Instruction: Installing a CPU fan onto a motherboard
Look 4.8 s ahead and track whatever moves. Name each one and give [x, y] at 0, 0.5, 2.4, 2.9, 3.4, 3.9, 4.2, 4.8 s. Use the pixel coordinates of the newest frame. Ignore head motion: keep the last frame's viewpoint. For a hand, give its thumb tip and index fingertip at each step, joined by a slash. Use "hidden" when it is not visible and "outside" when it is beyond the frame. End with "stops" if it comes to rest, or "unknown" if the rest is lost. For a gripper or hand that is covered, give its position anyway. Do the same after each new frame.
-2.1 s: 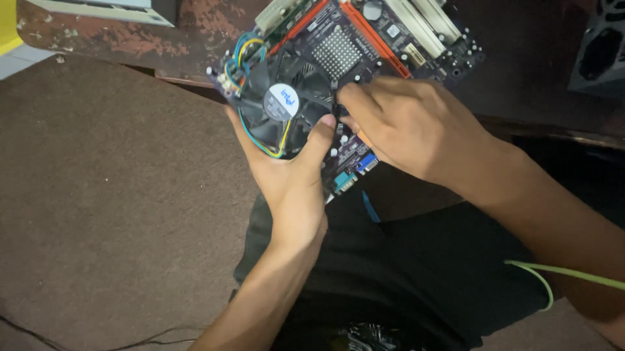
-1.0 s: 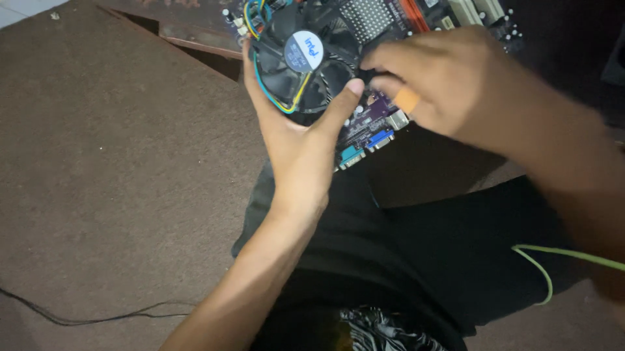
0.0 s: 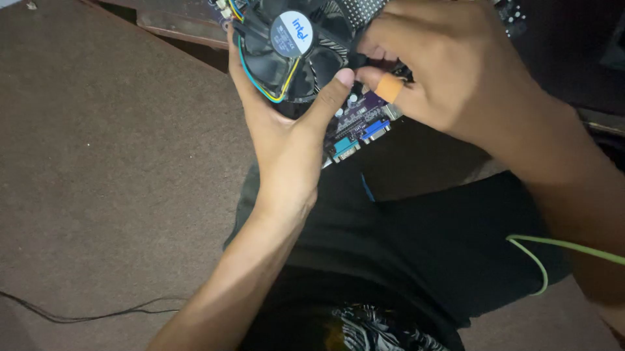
purple motherboard: [359, 39] [354, 38] [383, 89] [367, 101] [359, 95] [372, 95] [376, 90] [371, 88]
black Intel CPU fan with heatsink: [293, 37] [293, 39] [315, 43] [304, 65] [304, 40] [302, 42] [302, 41] [298, 37]
left hand: [345, 75]/[238, 22] [343, 75]/[236, 22] [339, 54]/[293, 21] [311, 78]/[279, 28] [299, 71]/[272, 27] [292, 78]/[273, 25] [299, 70]/[277, 23] [306, 61]/[274, 18]

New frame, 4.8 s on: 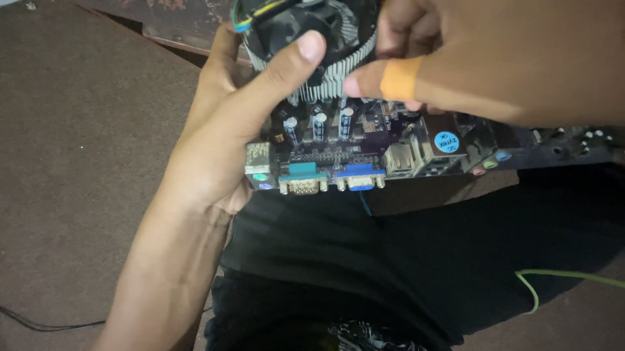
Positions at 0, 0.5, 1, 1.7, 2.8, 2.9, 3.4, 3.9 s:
purple motherboard: [391, 117] [391, 109] [392, 106] [393, 103] outside outside [388, 113] [438, 115]
black Intel CPU fan with heatsink: [311, 34] [308, 28] [311, 22] [314, 8] outside outside outside outside
left hand: [309, 48]/[286, 5] [306, 43]/[281, 4] [309, 35]/outside [319, 33]/outside outside outside outside [270, 83]/[301, 63]
right hand: [350, 84]/[390, 81] [377, 64]/[383, 50] [346, 78]/[406, 61] [371, 73]/[439, 88] [364, 53]/[437, 71] [367, 47]/[434, 66] outside outside

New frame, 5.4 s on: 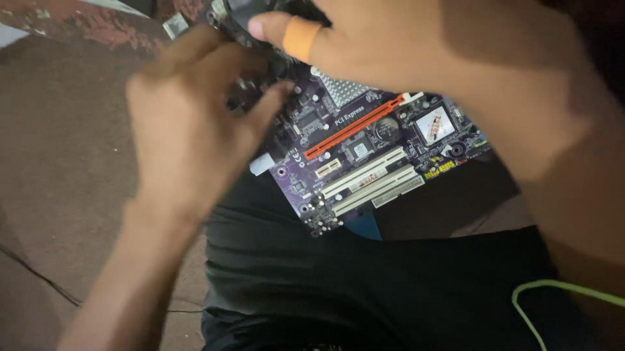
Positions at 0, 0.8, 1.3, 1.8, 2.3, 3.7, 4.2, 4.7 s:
purple motherboard: hidden [328, 103] [298, 125] [273, 120] [281, 115] [290, 118] [291, 115] [308, 107]
black Intel CPU fan with heatsink: hidden outside outside outside outside [245, 4] outside outside
left hand: [287, 81]/[261, 74] [233, 69]/[230, 60] [189, 109]/[236, 97] [194, 77]/[254, 68] [246, 97]/[260, 93] [261, 95]/[264, 94] [248, 102]/[249, 76] [263, 109]/[266, 102]

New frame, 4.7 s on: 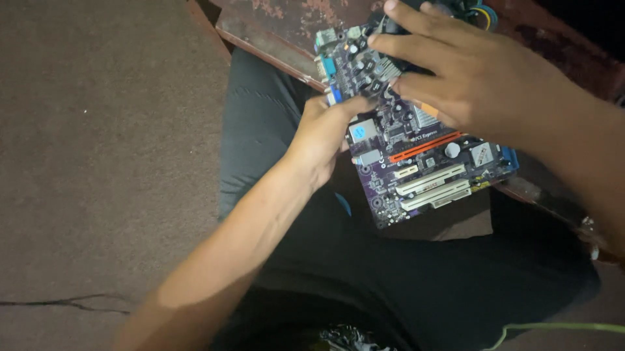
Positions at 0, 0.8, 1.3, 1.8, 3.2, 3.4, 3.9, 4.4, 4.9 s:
purple motherboard: [410, 112] [407, 97] [406, 101] [402, 102] [458, 123] stops
black Intel CPU fan with heatsink: [430, 27] [422, 11] [418, 18] [427, 32] [439, 88] [437, 89] [440, 92] [435, 95] [425, 102]
left hand: [371, 108]/[369, 103] [365, 104]/[359, 100] [364, 100]/[361, 98] [362, 110]/[345, 108] [413, 167]/[410, 146] [411, 171]/[410, 155] [410, 173]/[409, 158] [400, 161]/[394, 137] [399, 166]/[398, 143]
right hand: [416, 87]/[396, 79] [390, 73]/[380, 51] [387, 76]/[385, 70] [407, 95]/[407, 76] [425, 142]/[439, 150] [421, 141]/[431, 161] [422, 131]/[443, 164] [433, 140]/[438, 142] [427, 149]/[430, 148]

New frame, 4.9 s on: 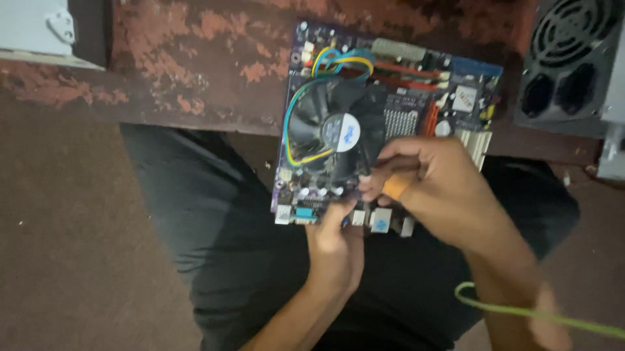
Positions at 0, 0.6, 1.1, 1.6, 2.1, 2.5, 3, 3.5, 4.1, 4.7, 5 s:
purple motherboard: [386, 127] [383, 130] [392, 149] [393, 156] [364, 146] [365, 141] [367, 136] [375, 132] [374, 132] [373, 133] [364, 135]
black Intel CPU fan with heatsink: [338, 132] [337, 118] [346, 97] [346, 70] [332, 63] [328, 67] [329, 69] [330, 78] [331, 73] [328, 77] [317, 87]
left hand: [352, 200]/[340, 173] [349, 196]/[332, 176] [366, 214]/[347, 174] [357, 209]/[358, 229] [330, 200]/[331, 195] [324, 202]/[319, 179] [326, 204]/[320, 180] [329, 200]/[311, 160] [330, 197]/[320, 174] [337, 198]/[323, 178] [321, 173]/[321, 156]
right hand: [366, 180]/[370, 175] [366, 174]/[368, 175] [411, 176]/[406, 155] [382, 141]/[386, 120] [365, 136]/[366, 122] [356, 135]/[360, 126] [352, 138]/[362, 137] [353, 148]/[368, 148] [356, 142]/[369, 147] [358, 146]/[366, 154] [356, 172]/[340, 153]

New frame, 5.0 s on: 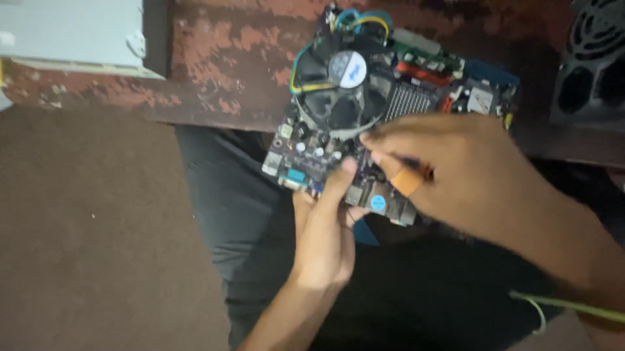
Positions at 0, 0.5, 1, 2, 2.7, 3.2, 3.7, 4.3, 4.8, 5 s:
purple motherboard: [391, 127] [383, 133] [365, 136] [373, 144] [368, 142] [373, 121] [372, 118] [374, 122] [374, 124] [375, 119]
black Intel CPU fan with heatsink: [344, 80] [326, 91] [309, 90] [314, 86] [317, 87] [318, 82] [313, 85] [321, 75] [317, 75] [316, 69]
left hand: [347, 163]/[348, 149] [343, 147]/[323, 137] [318, 147]/[285, 132] [323, 140]/[294, 123] [325, 142]/[292, 126] [326, 131]/[282, 116] [325, 130]/[281, 115] [329, 128]/[281, 117] [293, 146]/[207, 131] [364, 128]/[342, 58]
right hand: [381, 160]/[366, 142] [445, 105]/[464, 58] unknown

